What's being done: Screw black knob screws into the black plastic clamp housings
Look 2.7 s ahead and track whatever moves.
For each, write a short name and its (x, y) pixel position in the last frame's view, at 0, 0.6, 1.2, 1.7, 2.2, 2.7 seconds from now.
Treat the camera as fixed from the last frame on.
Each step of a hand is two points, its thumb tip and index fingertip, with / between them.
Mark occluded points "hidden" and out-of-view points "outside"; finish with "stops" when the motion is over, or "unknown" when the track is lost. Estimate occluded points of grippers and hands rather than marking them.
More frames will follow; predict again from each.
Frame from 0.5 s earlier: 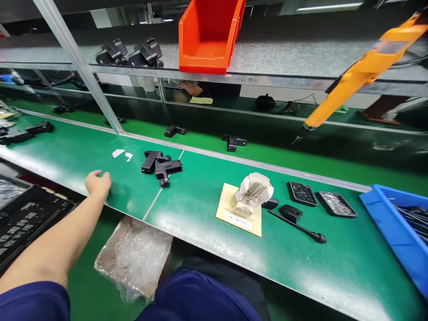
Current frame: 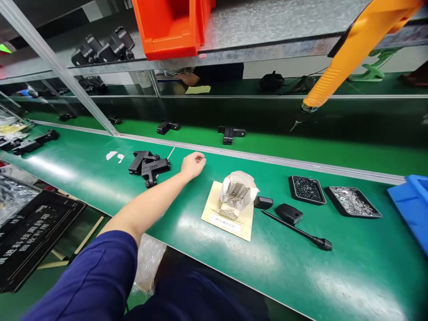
black plastic clamp housing: (231, 134) (234, 130) (209, 129) (175, 247) (220, 282) (200, 252)
left hand: (203, 158)/(203, 157) (241, 140)/(227, 135) (206, 140)/(211, 140) (189, 268)/(191, 224) (208, 288)/(215, 256) (197, 264)/(198, 239)

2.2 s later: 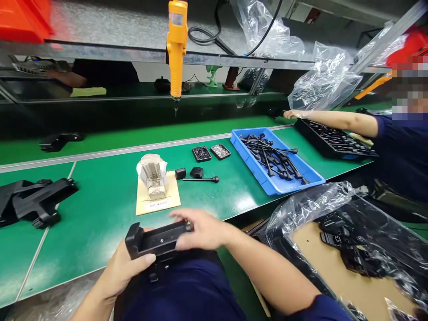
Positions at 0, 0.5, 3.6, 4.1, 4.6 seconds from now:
black plastic clamp housing: (160, 243) (137, 238) outside (83, 281) (134, 257)
left hand: (151, 256)/(154, 231) (135, 247)/(133, 230) unknown
right hand: (174, 237)/(172, 213) (197, 172)/(198, 163) unknown

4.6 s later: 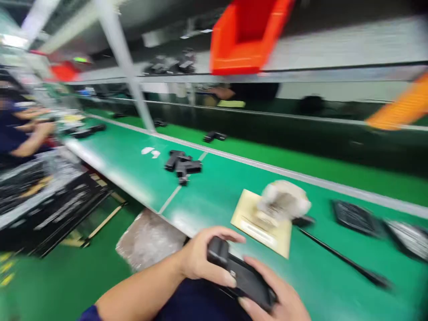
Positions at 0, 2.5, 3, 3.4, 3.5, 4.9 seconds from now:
long black knob screw: (348, 261) hidden hidden (284, 267) (282, 270) (318, 285)
black plastic clamp housing: (241, 276) (216, 231) (227, 250) (235, 251) (235, 253) hidden
left hand: (235, 292)/(239, 244) (222, 252)/(222, 223) (227, 243)/(224, 225) (224, 236)/(227, 222) (225, 235)/(228, 223) unknown

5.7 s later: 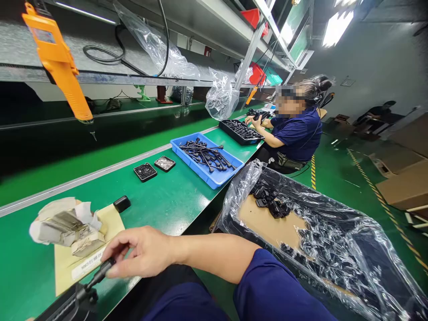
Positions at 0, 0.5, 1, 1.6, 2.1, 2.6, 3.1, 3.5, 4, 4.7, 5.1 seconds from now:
long black knob screw: (100, 273) (57, 299) (87, 281) (82, 288) (92, 282) (85, 287) (82, 291) (96, 282) (110, 291) (99, 285) (100, 278)
right hand: (99, 290)/(101, 258) (92, 269)/(94, 255) (87, 278)/(91, 263) (85, 287)/(89, 276) (98, 286)/(95, 275) (89, 285)/(97, 286) (100, 283)/(75, 285) (100, 228)/(94, 255) (84, 242)/(82, 297) (97, 279)/(121, 282) (108, 274)/(109, 279)

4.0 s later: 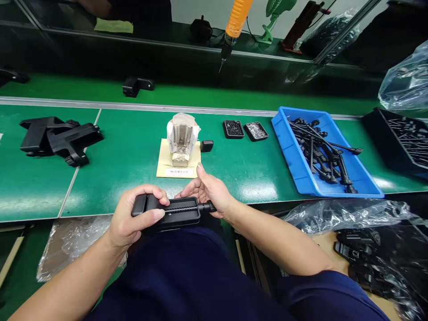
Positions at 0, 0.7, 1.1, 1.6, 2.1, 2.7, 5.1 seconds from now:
long black knob screw: (202, 207) (192, 195) (192, 191) (177, 166) (185, 150) hidden hidden
black plastic clamp housing: (171, 214) (164, 212) (163, 208) (152, 195) (168, 177) (187, 149) (192, 149)
left hand: (163, 210)/(161, 199) (152, 198)/(149, 190) (153, 196)/(149, 187) (144, 169)/(136, 166) (168, 144)/(156, 147) (196, 111)/(186, 117) (193, 98)/(196, 118)
right hand: (196, 160)/(184, 194) (199, 193)/(201, 204) (198, 193)/(196, 196) (168, 214)/(170, 200) (163, 203)/(165, 189) (195, 152)/(181, 167) (205, 100)/(206, 113)

